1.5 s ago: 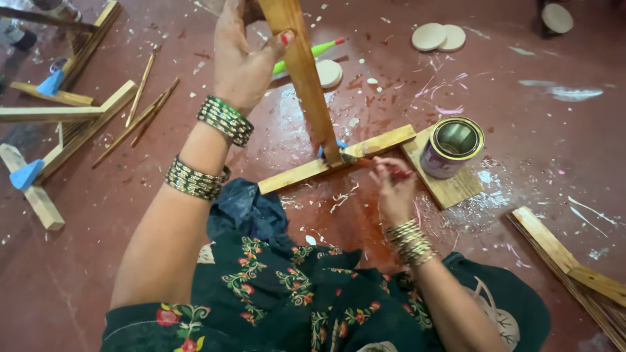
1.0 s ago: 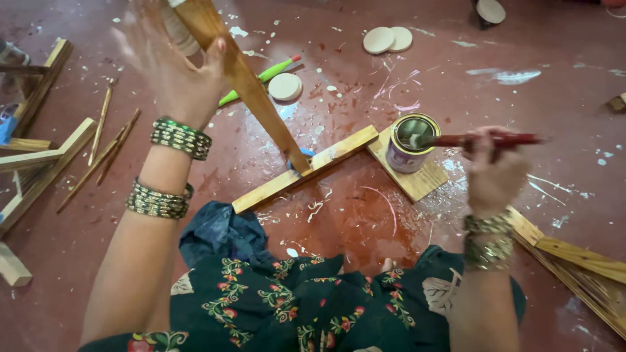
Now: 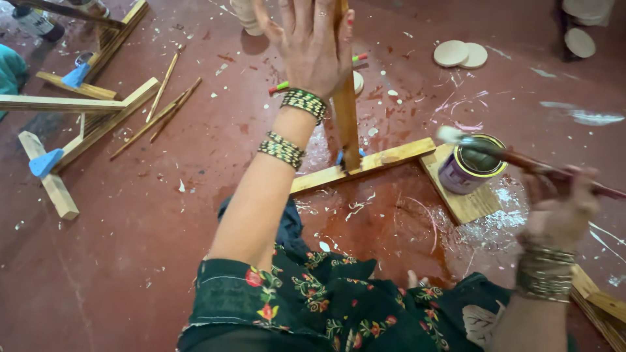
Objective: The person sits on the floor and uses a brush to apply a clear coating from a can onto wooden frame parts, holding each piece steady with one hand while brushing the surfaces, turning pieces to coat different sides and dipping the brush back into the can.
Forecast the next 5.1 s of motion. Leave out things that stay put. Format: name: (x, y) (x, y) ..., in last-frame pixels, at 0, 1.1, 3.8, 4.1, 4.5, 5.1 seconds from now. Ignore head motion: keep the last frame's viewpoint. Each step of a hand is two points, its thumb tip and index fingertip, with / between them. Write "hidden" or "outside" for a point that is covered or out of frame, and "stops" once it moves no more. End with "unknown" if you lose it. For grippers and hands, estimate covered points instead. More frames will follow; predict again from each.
wooden walker frame with green handlebar: (345, 122) (350, 115) hidden (407, 99) (386, 121) (398, 60)
red-handled paintbrush: (533, 165) (398, 173) (398, 175) (406, 175) (386, 173) (397, 146)
left hand: (346, 13)/outside (360, 15)/outside unknown
right hand: (591, 171)/(566, 170) (400, 178)/(402, 169) (391, 173)/(399, 170) (401, 169)/(408, 168) (385, 168)/(393, 166) (402, 147)/(408, 146)

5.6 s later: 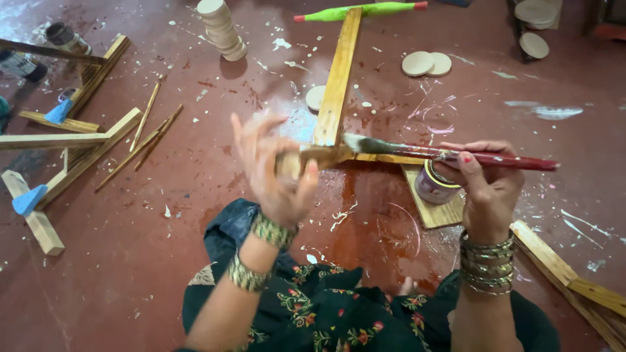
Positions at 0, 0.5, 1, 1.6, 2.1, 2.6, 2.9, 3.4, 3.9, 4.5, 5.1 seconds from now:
wooden walker frame with green handlebar: (328, 147) (329, 152) (314, 166) (326, 161) (326, 166) (324, 166) (320, 168) stops
red-handled paintbrush: (450, 154) (426, 141) (387, 157) (427, 185) (403, 185) (417, 183) (424, 210) (445, 225) (441, 182) (434, 223) (424, 244)
left hand: (312, 158)/(296, 143) (310, 185)/(295, 153) (304, 203)/(289, 183) (313, 220)/(285, 175) (310, 211)/(286, 173) (312, 240)/(275, 182) (310, 241)/(276, 182) (310, 230)/(280, 180) (309, 224)/(278, 174) (296, 256)/(261, 163) (276, 275)/(248, 160)
right hand: (464, 156)/(470, 149) (428, 136)/(436, 129) (376, 161)/(379, 149) (428, 201)/(426, 190) (398, 201)/(395, 187) (416, 201)/(418, 184) (448, 217)/(450, 202) (481, 243)/(490, 234) (431, 187)/(440, 172) (479, 233)/(467, 199) (497, 264)/(455, 237)

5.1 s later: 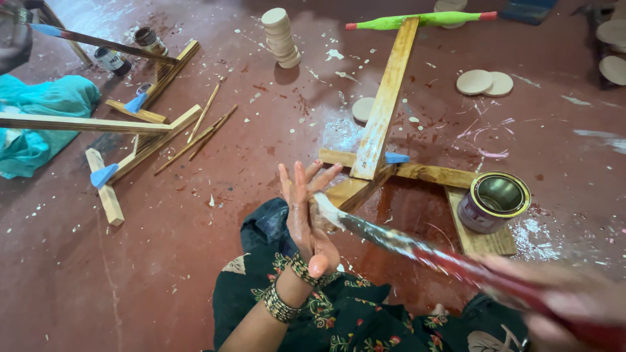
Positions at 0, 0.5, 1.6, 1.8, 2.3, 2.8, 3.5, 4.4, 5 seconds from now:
wooden walker frame with green handlebar: (363, 174) (363, 176) (365, 180) (364, 172) (340, 155) (295, 118) (303, 149) (320, 130) (337, 138)
red-handled paintbrush: (465, 269) (505, 192) (434, 174) (437, 185) (404, 182) (360, 150) (432, 173) (513, 190) (583, 193)
left hand: (310, 274)/(296, 161) (348, 262)/(300, 170) (346, 239)/(318, 201) (347, 216)/(320, 180) (327, 204)/(308, 182) (247, 166)/(230, 138) (269, 187)/(260, 167) (325, 142)/(310, 126) (333, 154)/(324, 143)
right hand: (547, 304)/(501, 267) (513, 197)/(523, 189) (431, 173)/(434, 168) (436, 183)/(440, 182) (415, 177)/(416, 177) (366, 141)/(366, 143) (441, 173)/(441, 168) (508, 194)/(514, 189) (595, 184)/(596, 185)

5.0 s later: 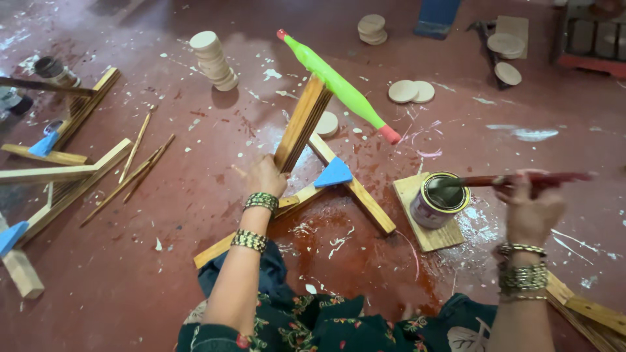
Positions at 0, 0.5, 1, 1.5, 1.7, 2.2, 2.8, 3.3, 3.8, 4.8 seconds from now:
red-handled paintbrush: (509, 181) (452, 178) (337, 192) (373, 193) (378, 186) (395, 216) (340, 200) (343, 206) (374, 179) (376, 161)
right hand: (517, 172)/(517, 173) (468, 174)/(467, 174) (337, 194)/(336, 189) (369, 195)/(372, 189) (378, 183)/(382, 182) (391, 217)/(396, 214) (337, 205)/(332, 195) (344, 231)/(334, 221) (372, 183)/(374, 176) (374, 152)/(376, 151)

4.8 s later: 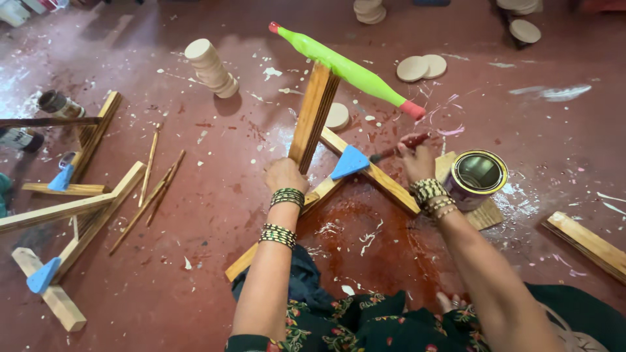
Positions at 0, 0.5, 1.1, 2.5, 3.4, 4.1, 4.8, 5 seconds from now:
red-handled paintbrush: (399, 148) (423, 170) (418, 187) (349, 199) (313, 254) (366, 160) (362, 172) (372, 111)
left hand: (305, 178)/(291, 172) (302, 176)/(286, 167) (303, 177)/(286, 169) (297, 174)/(290, 168) (299, 174)/(291, 167) (287, 170)/(286, 169) (284, 190)/(281, 165) (284, 191)/(276, 164)
right hand: (396, 139)/(398, 137) (423, 173)/(423, 168) (414, 192)/(415, 181) (340, 201)/(342, 193) (317, 255)/(310, 244) (369, 177)/(371, 170) (357, 181)/(358, 170) (366, 119)/(375, 108)

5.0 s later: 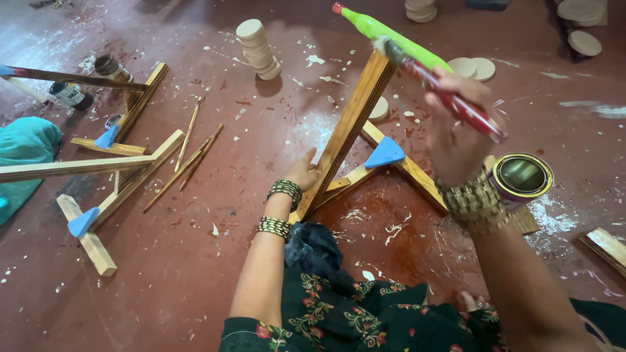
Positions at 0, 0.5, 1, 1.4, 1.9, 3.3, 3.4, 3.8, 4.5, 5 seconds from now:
red-handled paintbrush: (440, 90) (409, 40) (468, 96) (450, 127) (389, 178) (360, 211) (359, 213) (443, 170) (443, 190) (401, 188)
left hand: (318, 173)/(314, 146) (337, 164)/(324, 146) (336, 163)/(324, 154) (335, 163)/(323, 154) (333, 163)/(323, 158) (334, 167)/(326, 162) (334, 166)/(328, 161) (333, 166)/(328, 161) (330, 162)/(322, 159) (331, 166)/(323, 160)
right hand: (432, 97)/(444, 87) (398, 42)/(411, 39) (458, 98)/(466, 89) (445, 132)/(455, 123) (385, 191)/(391, 182) (357, 216)/(358, 206) (357, 216)/(358, 206) (442, 171)/(446, 164) (439, 195)/(435, 188) (402, 214)/(392, 203)

